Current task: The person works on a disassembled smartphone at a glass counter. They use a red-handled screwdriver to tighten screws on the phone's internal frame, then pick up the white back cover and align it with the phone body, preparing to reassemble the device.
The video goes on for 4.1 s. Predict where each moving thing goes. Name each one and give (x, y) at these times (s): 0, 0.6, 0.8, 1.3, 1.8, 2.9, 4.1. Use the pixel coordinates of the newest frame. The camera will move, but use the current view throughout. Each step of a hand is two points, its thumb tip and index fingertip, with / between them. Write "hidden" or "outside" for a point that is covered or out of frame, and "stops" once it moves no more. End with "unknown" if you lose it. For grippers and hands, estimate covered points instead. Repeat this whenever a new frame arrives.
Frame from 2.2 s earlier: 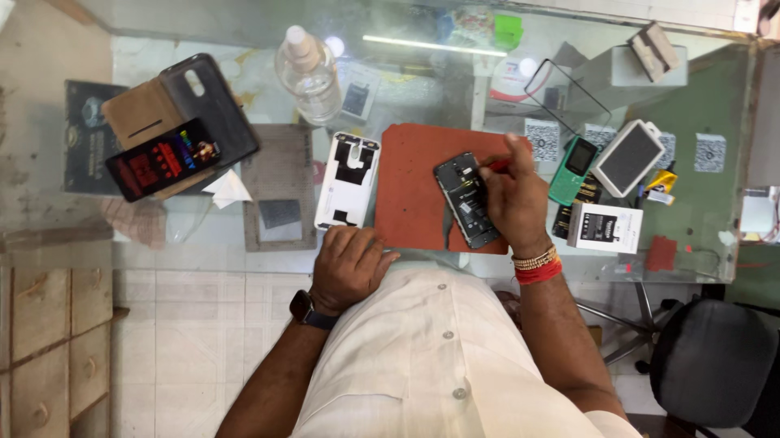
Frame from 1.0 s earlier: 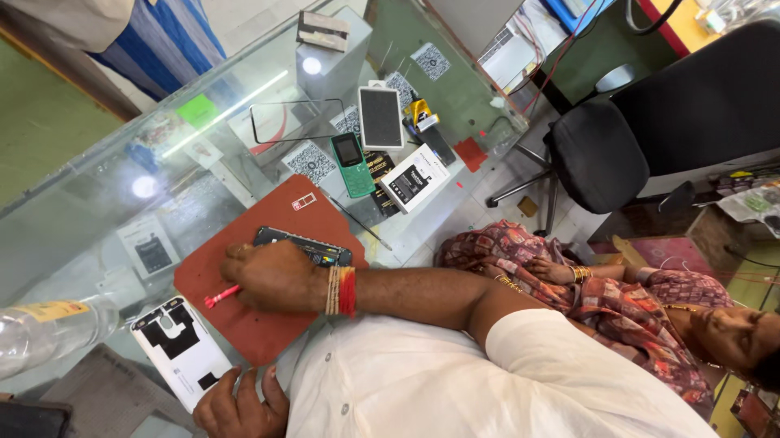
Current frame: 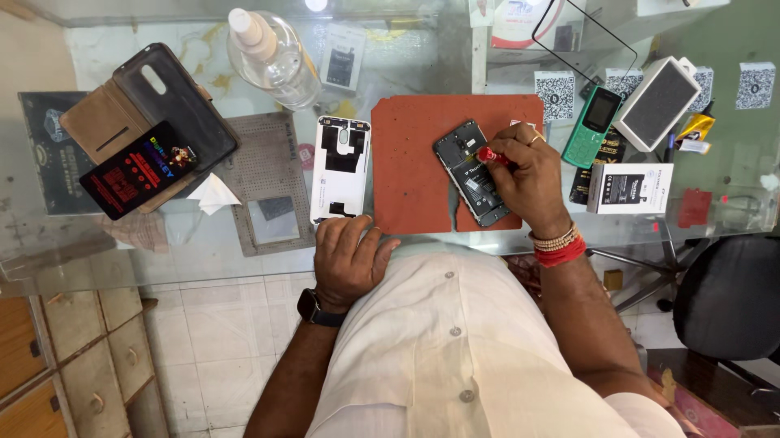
red-handled screwdriver: (491, 156) (467, 146) (451, 145) (441, 152) (452, 145) (485, 142) hidden
left hand: (398, 240)/(376, 230) (400, 241)/(376, 230) (399, 240)/(376, 229) (396, 240)/(373, 230) (402, 235)/(382, 225) (462, 208)/(449, 189) (465, 216)/(451, 190)
right hand: (487, 157)/(486, 148) (468, 149)/(468, 141) (450, 150)/(448, 141) (442, 154)/(436, 143) (446, 148)/(445, 141) (478, 146)/(505, 112) (453, 166)/(451, 128)

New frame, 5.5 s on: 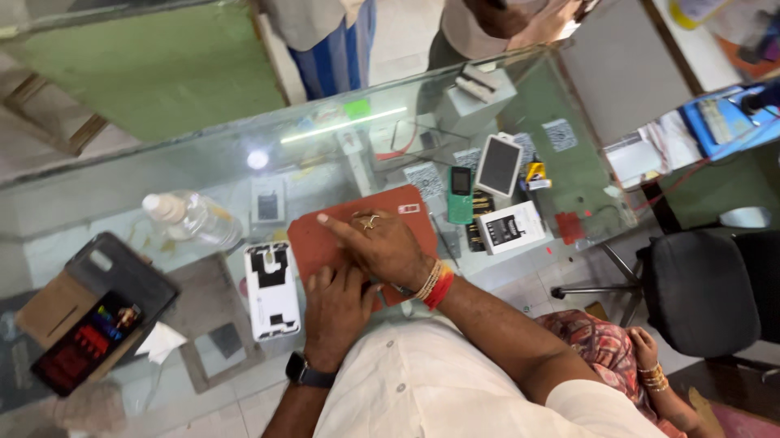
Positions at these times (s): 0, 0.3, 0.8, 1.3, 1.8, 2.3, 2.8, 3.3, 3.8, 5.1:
red-handled screwdriver: hidden hidden (327, 249) (390, 213) (396, 254) (376, 255) (387, 245) (398, 227) (388, 230) hidden
left hand: (379, 288)/(362, 274) (378, 293)/(361, 275) (359, 319)/(343, 305) (358, 318)/(345, 296) (379, 305)/(364, 281) (374, 303)/(360, 275) (376, 301)/(363, 272) (387, 295)/(372, 266) stops
right hand: (350, 248)/(325, 216) (345, 240)/(331, 212) (331, 249)/(319, 246) (378, 212)/(379, 211) (384, 243)/(383, 239) (377, 246)/(360, 237) (377, 234)/(367, 231) (390, 230)/(398, 206) (386, 232)/(391, 205) (372, 243)/(358, 219)

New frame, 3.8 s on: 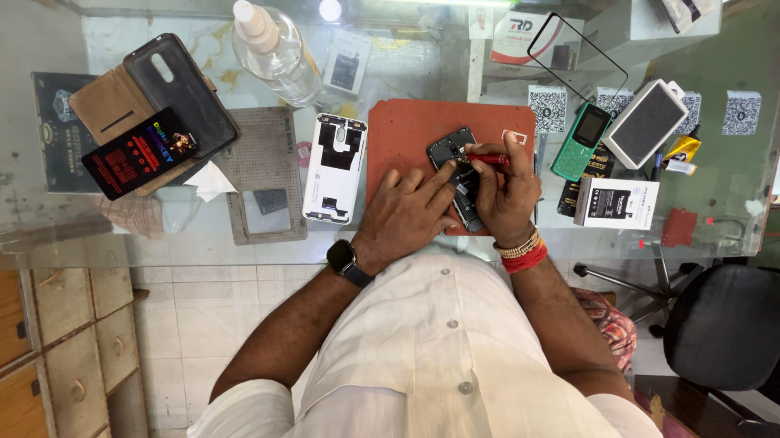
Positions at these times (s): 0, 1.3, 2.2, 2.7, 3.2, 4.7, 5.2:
red-handled screwdriver: (489, 158) hidden hidden (423, 157) (389, 164) (496, 115) (494, 149)
left hand: (452, 225)/(447, 189) (450, 223)/(441, 188) (453, 232)/(442, 202) (418, 236)/(408, 219) (415, 238)/(407, 223) (436, 220)/(429, 196) (451, 217)/(441, 185)
right hand: (481, 157)/(510, 130) (467, 167)/(471, 134) (458, 169)/(475, 125) (423, 159)/(419, 150) (405, 164)/(407, 158) (483, 126)/(483, 118) (487, 151)/(526, 121)

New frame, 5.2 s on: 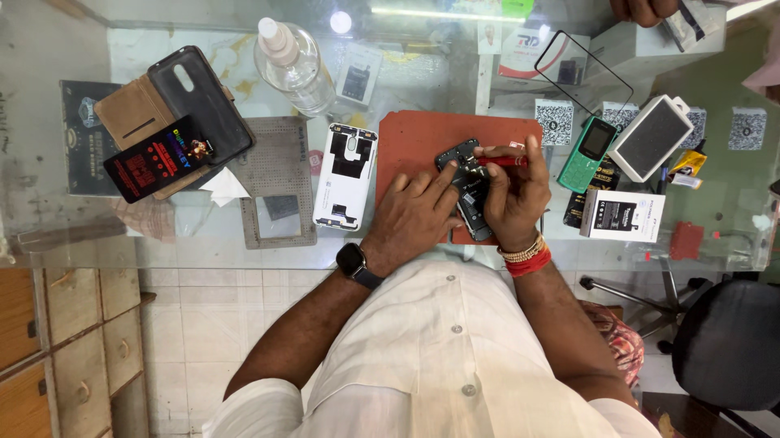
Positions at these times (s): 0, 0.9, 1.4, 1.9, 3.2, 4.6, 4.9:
red-handled screwdriver: (502, 161) (489, 158) (487, 158) (474, 162) (469, 151) (478, 150) (473, 158)
left hand: (459, 226)/(449, 195) (460, 227)/(451, 193) (461, 228)/(452, 194) (461, 228)/(455, 195) (422, 221)/(412, 211) (416, 231)/(409, 216) (412, 232)/(406, 220)
right hand: (495, 163)/(534, 134) (483, 160)/(509, 133) (480, 159)/(505, 133) (465, 156)/(478, 126) (459, 152)/(469, 115) (470, 150)/(471, 143) (469, 161)/(465, 147)

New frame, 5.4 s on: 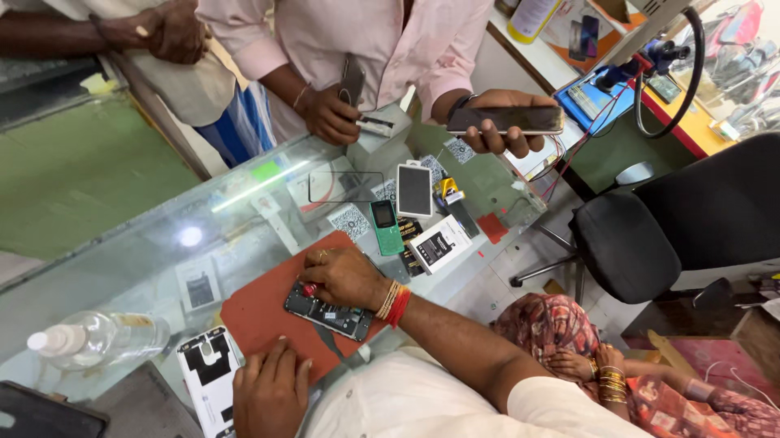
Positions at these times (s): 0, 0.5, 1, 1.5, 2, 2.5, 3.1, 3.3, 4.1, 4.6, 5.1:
red-handled screwdriver: (310, 290) (328, 253) (321, 263) (317, 266) (313, 268) (303, 273) hidden hidden hidden hidden hidden
left hand: (307, 360)/(292, 347) (341, 332)/(310, 302) (347, 326)/(312, 294) (347, 328)/(312, 296) (347, 328)/(311, 298) (343, 327)/(311, 294) (350, 329)/(318, 292) (356, 335)/(323, 296) (373, 324)/(336, 292) (393, 304)/(352, 279) (392, 313)/(354, 288)
right hand: (313, 291)/(304, 281) (331, 264)/(326, 252) (319, 266)/(319, 239) (313, 269)/(310, 245) (309, 271)/(306, 248) (297, 278)/(283, 254) (300, 282)/(277, 259) (295, 291)/(276, 266) (314, 283)/(295, 258) (328, 275)/(309, 252) (337, 278)/(319, 264)

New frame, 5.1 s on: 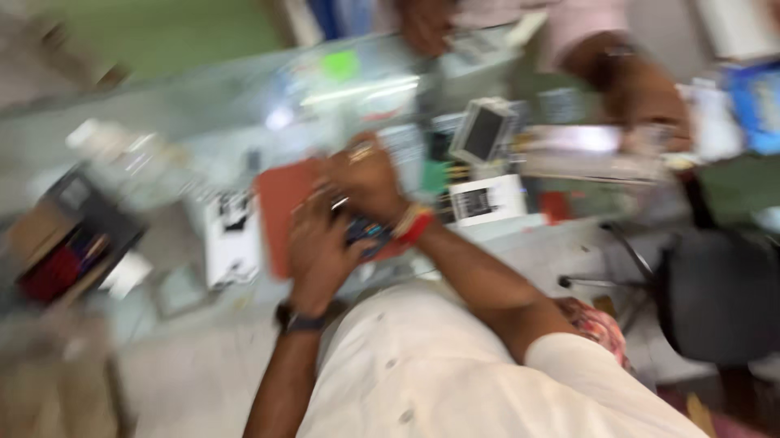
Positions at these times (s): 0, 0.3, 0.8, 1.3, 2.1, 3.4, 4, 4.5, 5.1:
red-handled screwdriver: hidden hidden (282, 167) (288, 154) (296, 157) (293, 152) (316, 149) (311, 153) (286, 159)
left hand: (375, 242)/(349, 204) (354, 250)/(326, 199) (342, 245)/(314, 195) (345, 240)/(317, 192) (340, 241)/(312, 194) (307, 276)/(293, 239) stops
right hand: (328, 185)/(309, 162) (305, 167)/(288, 143) (288, 163)/(268, 134) (292, 159)/(272, 132) (300, 163)/(286, 129) (296, 153)/(276, 124) (315, 154)/(311, 115) (309, 158)/(303, 122) (290, 159)/(270, 134)

